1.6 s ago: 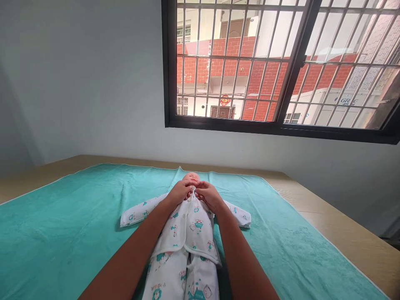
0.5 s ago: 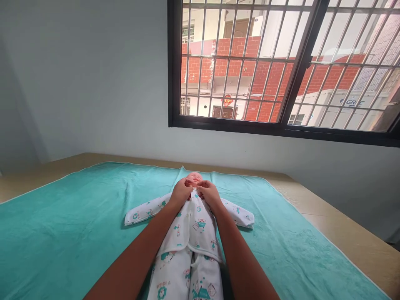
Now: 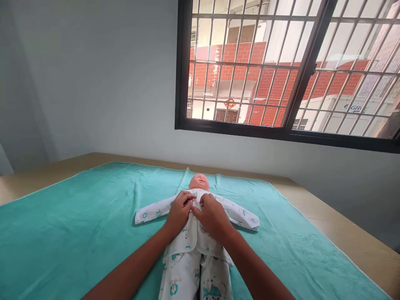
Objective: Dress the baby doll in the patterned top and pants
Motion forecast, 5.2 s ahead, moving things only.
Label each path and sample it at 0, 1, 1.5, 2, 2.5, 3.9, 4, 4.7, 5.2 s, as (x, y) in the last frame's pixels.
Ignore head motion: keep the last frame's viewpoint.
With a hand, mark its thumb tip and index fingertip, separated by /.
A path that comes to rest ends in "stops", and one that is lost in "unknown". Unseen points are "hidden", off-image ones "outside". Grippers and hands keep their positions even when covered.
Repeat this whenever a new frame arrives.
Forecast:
left hand: (192, 201)/(198, 199) (196, 199)/(196, 198) (201, 201)/(201, 199) (203, 198)/(204, 200) stops
right hand: (197, 205)/(201, 205) (201, 200)/(201, 206) (204, 199)/(204, 204) (205, 199)/(206, 204) (207, 197)/(208, 202) (204, 205)/(205, 204) (203, 204)/(205, 204) (201, 205)/(205, 204) (202, 201)/(205, 202)

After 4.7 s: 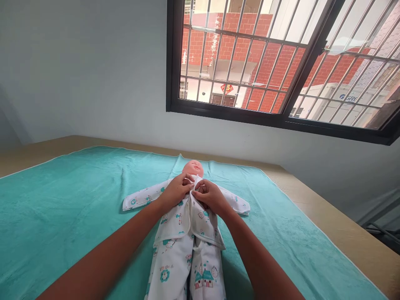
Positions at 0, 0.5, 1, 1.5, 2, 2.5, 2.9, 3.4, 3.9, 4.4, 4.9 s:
left hand: (196, 185)/(194, 184) (196, 184)/(191, 183) (197, 185)/(190, 186) (196, 188)/(191, 188) (198, 190)/(197, 187) (193, 186)/(195, 181) (193, 175)/(196, 180) (194, 178)/(193, 182) (197, 172)/(197, 174) (197, 174)/(195, 175) (197, 173)/(193, 175)
right hand: (194, 192)/(198, 191) (195, 189)/(197, 189) (197, 189)/(198, 189) (198, 190)/(199, 189) (199, 190)/(200, 189) (197, 189)/(199, 188) (201, 176)/(202, 180) (193, 177)/(200, 182) (198, 175)/(200, 177) stops

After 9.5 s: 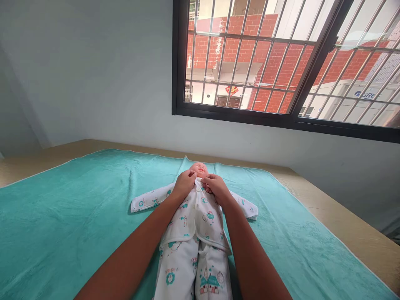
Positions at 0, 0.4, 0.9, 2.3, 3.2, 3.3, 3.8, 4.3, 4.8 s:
left hand: (197, 175)/(198, 178) (199, 177)/(201, 178) (196, 179)/(201, 180) (189, 211)/(194, 202) (196, 210)/(196, 213) (196, 209)/(196, 213) (195, 207)/(195, 211) (196, 210)/(196, 213) (196, 210)/(196, 213)
right hand: (203, 181)/(205, 183) (202, 179)/(202, 182) (205, 180)/(203, 181) (201, 208)/(202, 207) (200, 210)/(201, 217) (200, 209)/(201, 217) (199, 211)/(197, 219) (200, 211)/(199, 218) (199, 212)/(197, 222)

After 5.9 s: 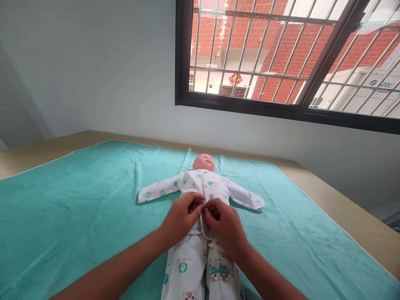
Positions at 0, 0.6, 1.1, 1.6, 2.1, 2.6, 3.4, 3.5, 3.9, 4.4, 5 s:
left hand: (203, 206)/(206, 202) (202, 205)/(202, 197) (197, 203)/(206, 202) (198, 208)/(203, 208) (150, 178)/(148, 182) unknown
right hand: (206, 209)/(204, 211) (205, 205)/(205, 212) (207, 206)/(208, 214) (203, 227)/(204, 237) (267, 196)/(267, 200) (266, 197)/(265, 194) (274, 197)/(272, 188) (274, 197)/(274, 187) (268, 198)/(270, 188) (270, 197)/(270, 189) (248, 206)/(247, 190)

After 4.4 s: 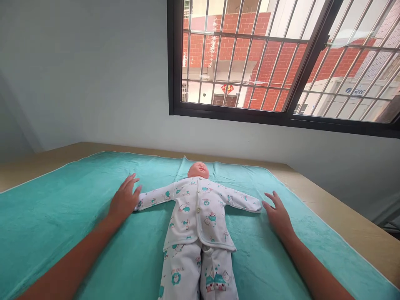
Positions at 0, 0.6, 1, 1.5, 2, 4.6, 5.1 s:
left hand: (141, 186)/(142, 179) (157, 192)/(159, 186) (160, 196)/(163, 190) (161, 196)/(163, 192) (161, 195)/(162, 187) unknown
right hand: (263, 201)/(263, 193) (243, 211)/(242, 195) stops

